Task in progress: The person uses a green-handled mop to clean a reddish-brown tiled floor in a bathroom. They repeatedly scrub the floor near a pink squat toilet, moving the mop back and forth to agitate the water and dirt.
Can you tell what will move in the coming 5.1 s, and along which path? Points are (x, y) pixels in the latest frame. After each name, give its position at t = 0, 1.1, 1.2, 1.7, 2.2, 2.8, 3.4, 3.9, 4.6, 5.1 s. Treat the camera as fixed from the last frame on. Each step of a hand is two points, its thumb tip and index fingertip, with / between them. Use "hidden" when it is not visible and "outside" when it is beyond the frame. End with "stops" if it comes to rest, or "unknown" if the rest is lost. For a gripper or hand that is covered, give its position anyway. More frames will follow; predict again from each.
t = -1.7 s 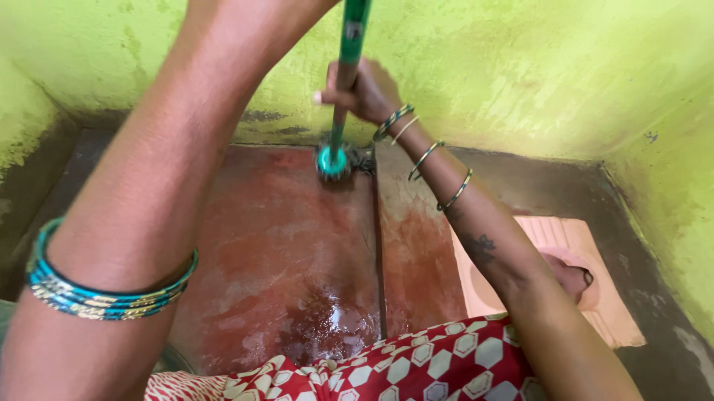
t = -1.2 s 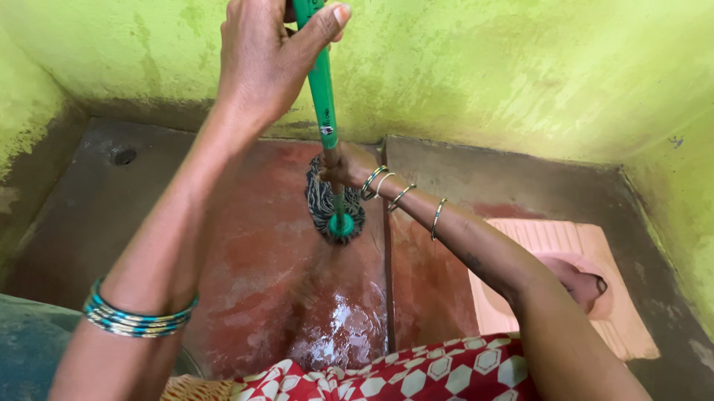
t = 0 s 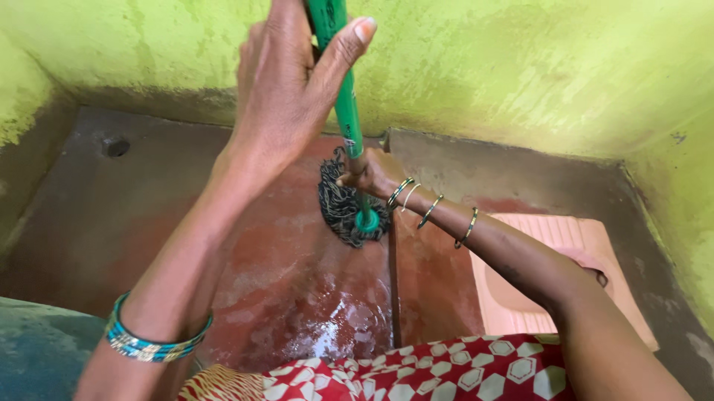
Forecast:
green-handled string mop: (354, 146) (338, 139) (332, 152) (327, 165) (346, 116) (301, 159) (326, 122) (315, 148) (342, 121) (312, 158)
left hand: (362, 26)/(333, 13) outside outside/(259, 4) outside/(243, 32) (329, 46)/(301, 30) outside (283, 25)/(277, 28) outside (329, 54)/(312, 14) outside/(191, 21)
right hand: (340, 181)/(353, 176) (337, 178)/(352, 172) (333, 196)/(352, 190) (326, 200)/(339, 199) (334, 145)/(352, 142) (288, 183)/(302, 170) (312, 136)/(342, 141) (308, 172)/(330, 164) (328, 142)/(349, 137) (307, 189)/(330, 175)

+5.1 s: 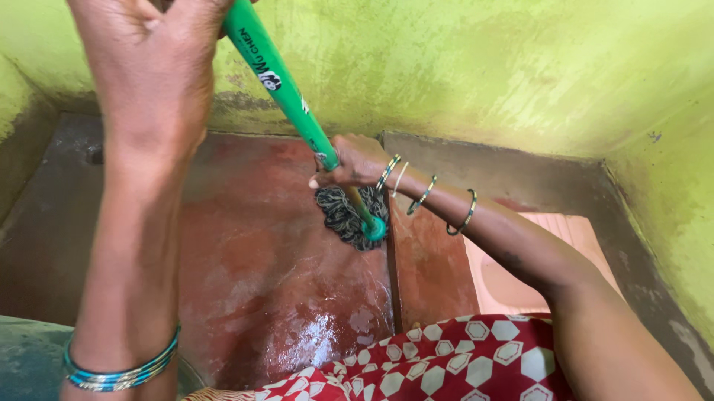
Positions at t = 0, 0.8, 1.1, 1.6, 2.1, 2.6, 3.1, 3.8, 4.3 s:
green-handled string mop: (326, 157) (349, 131) (335, 162) (358, 68) (309, 165) (348, 47) (257, 211) (239, 172) (250, 204)
left hand: outside/(224, 17) (334, 15)/(322, 21) outside/(284, 29) (375, 55)/(356, 22) outside/(237, 31) (367, 56)/outside (348, 8)/(308, 13) (390, 73)/outside (292, 1)/(267, 41)
right hand: (314, 189)/(335, 175) (335, 154)/(356, 148) (328, 186)/(349, 176) (314, 109)/(311, 101) (295, 194)/(317, 181) (359, 84)/(348, 86) (260, 191)/(272, 185) (259, 157)/(272, 156) (226, 241)/(262, 232)

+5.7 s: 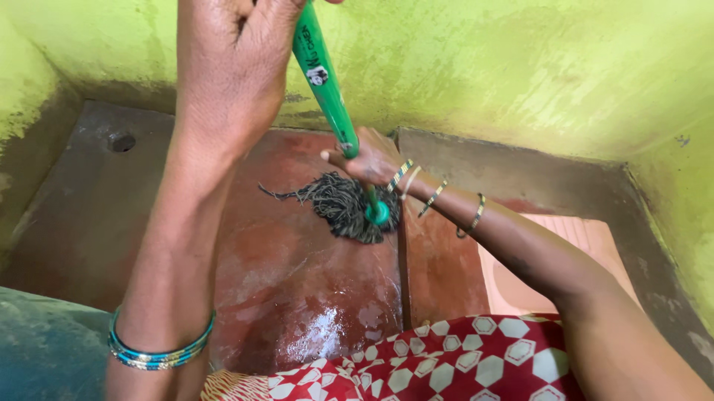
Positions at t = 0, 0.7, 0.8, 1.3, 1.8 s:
green-handled string mop: (348, 144) (366, 114) (362, 125) (348, 133) (372, 111)
left hand: outside/(275, 35) (371, 18)/outside outside/(322, 8) outside/(267, 25) (402, 41)/outside
right hand: (323, 155)/(359, 162) (343, 131)/(366, 137) (338, 144)/(371, 145) (330, 152)/(352, 149) (355, 125)/(364, 115)

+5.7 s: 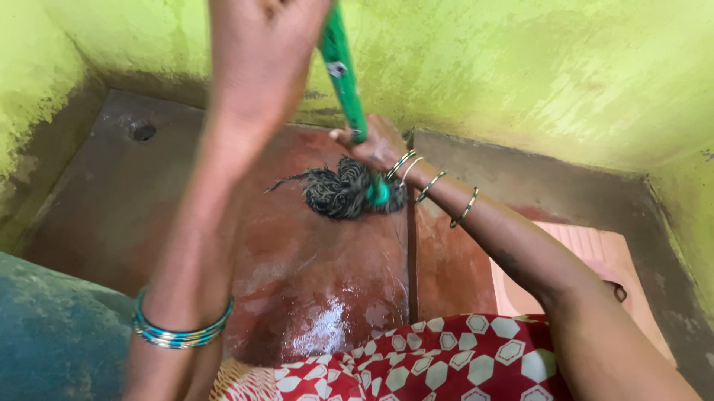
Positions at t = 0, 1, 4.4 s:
green-handled string mop: (358, 129) (371, 141) (356, 134)
left hand: outside/(329, 9) outside/(372, 2) outside
right hand: (331, 132)/(364, 146) (343, 152)/(378, 158) (330, 139)/(364, 151)

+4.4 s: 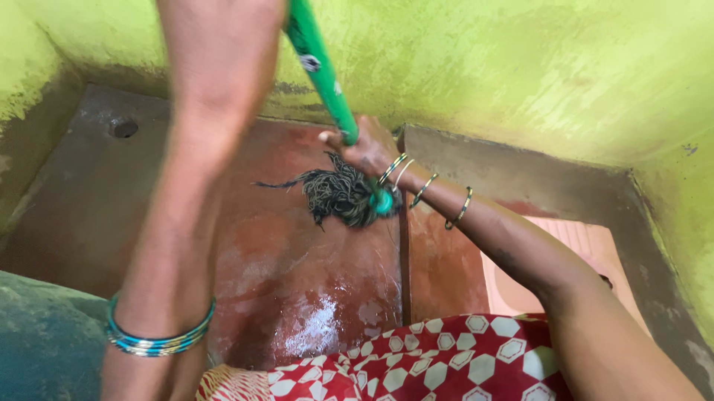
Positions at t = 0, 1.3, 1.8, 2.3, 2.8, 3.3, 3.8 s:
green-handled string mop: (348, 130) (367, 110) (362, 134) (353, 134) (380, 111) (342, 168) (345, 160)
left hand: outside outside/(358, 17) outside/(350, 18) outside/(287, 14) (405, 18)/outside unknown
right hand: (321, 136)/(356, 148) (341, 122)/(365, 124) (335, 150)/(363, 154) (330, 145)/(357, 151) (361, 119)/(370, 118) (312, 189)/(346, 191) (293, 124)/(320, 131)

